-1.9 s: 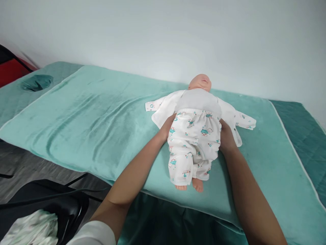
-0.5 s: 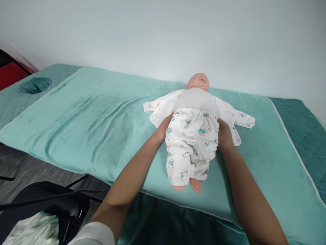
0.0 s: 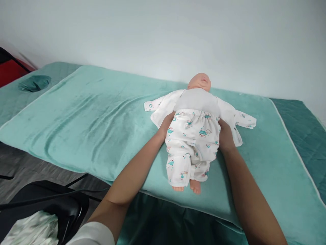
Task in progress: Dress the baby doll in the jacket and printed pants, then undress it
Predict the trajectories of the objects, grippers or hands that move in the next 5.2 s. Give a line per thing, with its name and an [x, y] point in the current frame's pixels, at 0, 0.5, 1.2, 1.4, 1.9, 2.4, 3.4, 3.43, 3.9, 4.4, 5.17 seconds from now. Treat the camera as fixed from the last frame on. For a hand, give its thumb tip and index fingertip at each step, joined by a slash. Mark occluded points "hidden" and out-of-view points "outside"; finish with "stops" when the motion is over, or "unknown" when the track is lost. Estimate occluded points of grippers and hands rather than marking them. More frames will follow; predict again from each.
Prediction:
white printed baby pants: [193, 144] [193, 143] [190, 145] [190, 147] [190, 146] [191, 140] [192, 135] [192, 135] [193, 134] [193, 132] [195, 131]
left hand: [188, 119]/[186, 119] [178, 117]/[175, 116] [182, 116]/[181, 114] [184, 119]/[180, 117] [183, 113]/[176, 115] [185, 100]/[181, 102] [187, 92]/[185, 94] [186, 91]/[184, 93] [185, 94]/[191, 93] [180, 106]/[185, 96] [180, 115]/[179, 106]
right hand: [206, 125]/[205, 118] [208, 125]/[214, 120] [210, 126]/[214, 121] [208, 127]/[213, 124] [209, 124]/[215, 126] [209, 107]/[213, 110] [206, 97]/[208, 99] [207, 96]/[208, 99] [207, 98]/[202, 95] [212, 112]/[208, 105] [210, 117]/[208, 116]

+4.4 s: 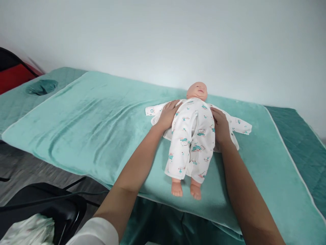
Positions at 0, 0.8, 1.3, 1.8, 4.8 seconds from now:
left hand: [180, 112]/[185, 103] [179, 121]/[179, 112] [181, 118]/[180, 114] [184, 118]/[184, 115] unknown
right hand: [210, 119]/[206, 112] [207, 123]/[206, 122] [204, 130]/[205, 121] [204, 130]/[204, 123] [207, 120]/[205, 119]

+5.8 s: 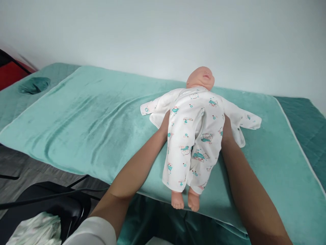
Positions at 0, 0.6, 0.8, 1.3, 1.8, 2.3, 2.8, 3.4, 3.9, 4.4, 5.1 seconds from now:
baby doll: [196, 122] [195, 124] [193, 123] [194, 123] [192, 124] [193, 129] stops
white printed baby pants: [194, 137] [192, 136] [192, 136] [192, 136] [190, 137] [190, 144] [190, 146] [191, 144] [192, 148] [191, 149] [192, 144]
left hand: [179, 108]/[183, 109] [173, 104]/[178, 106] [172, 104]/[177, 106] [173, 105]/[178, 104] [172, 112]/[177, 107] [170, 126]/[175, 121] [168, 123]/[171, 116] [174, 132]/[179, 134] [169, 131]/[176, 131] [172, 125]/[170, 134] [176, 133]/[179, 132]
right hand: [211, 116]/[209, 114] [224, 107]/[223, 105] [212, 97]/[212, 96] [203, 94]/[207, 96] [206, 125]/[207, 112] [185, 183]/[181, 179] [181, 198]/[174, 200] [202, 186]/[198, 183] [198, 205]/[194, 202] [182, 197]/[175, 199] [218, 166]/[213, 158]

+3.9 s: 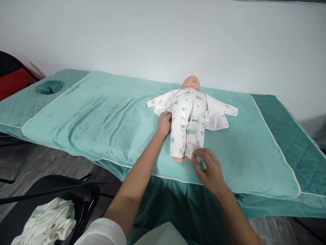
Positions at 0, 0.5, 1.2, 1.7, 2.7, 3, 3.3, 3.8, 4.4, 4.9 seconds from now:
left hand: [170, 119]/[176, 120] [173, 112]/[171, 119] [175, 120]/[178, 121] [184, 122]/[186, 112] [184, 120]/[182, 117] [179, 128]/[176, 129] [173, 128]/[174, 131] [169, 123]/[173, 125] [166, 120]/[170, 119] [159, 112]/[154, 109]
right hand: [194, 160]/[191, 156] [183, 158]/[178, 159] [207, 138]/[203, 132] [198, 129]/[195, 121] [197, 129]/[198, 129] [198, 130]/[199, 132] [202, 133]/[202, 135] [202, 131]/[204, 135] [215, 125]/[212, 122] [222, 118]/[225, 121]

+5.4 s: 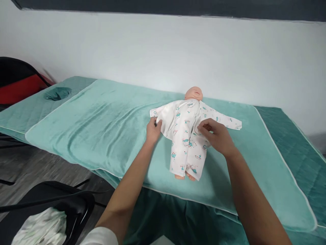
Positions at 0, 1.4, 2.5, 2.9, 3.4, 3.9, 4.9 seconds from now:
left hand: [160, 120]/[159, 122] [191, 98]/[192, 100] [193, 100]/[193, 98] [190, 102]/[194, 100] [192, 101]/[193, 104] [192, 100]/[195, 101] [190, 110]/[191, 110]
right hand: [199, 128]/[199, 130] [195, 97]/[195, 100] [191, 104]/[192, 102] [191, 104]/[194, 103] [193, 104]/[193, 105] [194, 103]/[192, 103] [194, 111]/[198, 114]

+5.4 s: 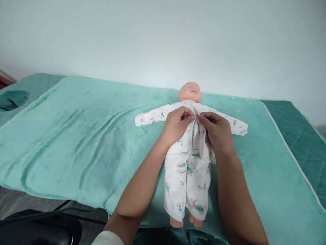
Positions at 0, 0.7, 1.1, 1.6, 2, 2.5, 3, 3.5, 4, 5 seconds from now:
left hand: [194, 115]/[193, 117] [192, 119]/[192, 121] [195, 120]/[191, 121] [191, 121]/[192, 117] [191, 122]/[190, 118] [191, 120]/[190, 119] [190, 130]/[187, 131] [193, 134]/[189, 135] [197, 135]/[191, 135] [195, 134]/[191, 135]
right hand: [199, 116]/[197, 118] [190, 125]/[194, 120] [190, 125]/[193, 121] [190, 126]/[193, 119] [188, 127]/[192, 119] [188, 128]/[192, 116] [194, 138]/[199, 138] [197, 132]/[199, 139] [195, 131]/[195, 141] [197, 128]/[196, 137]

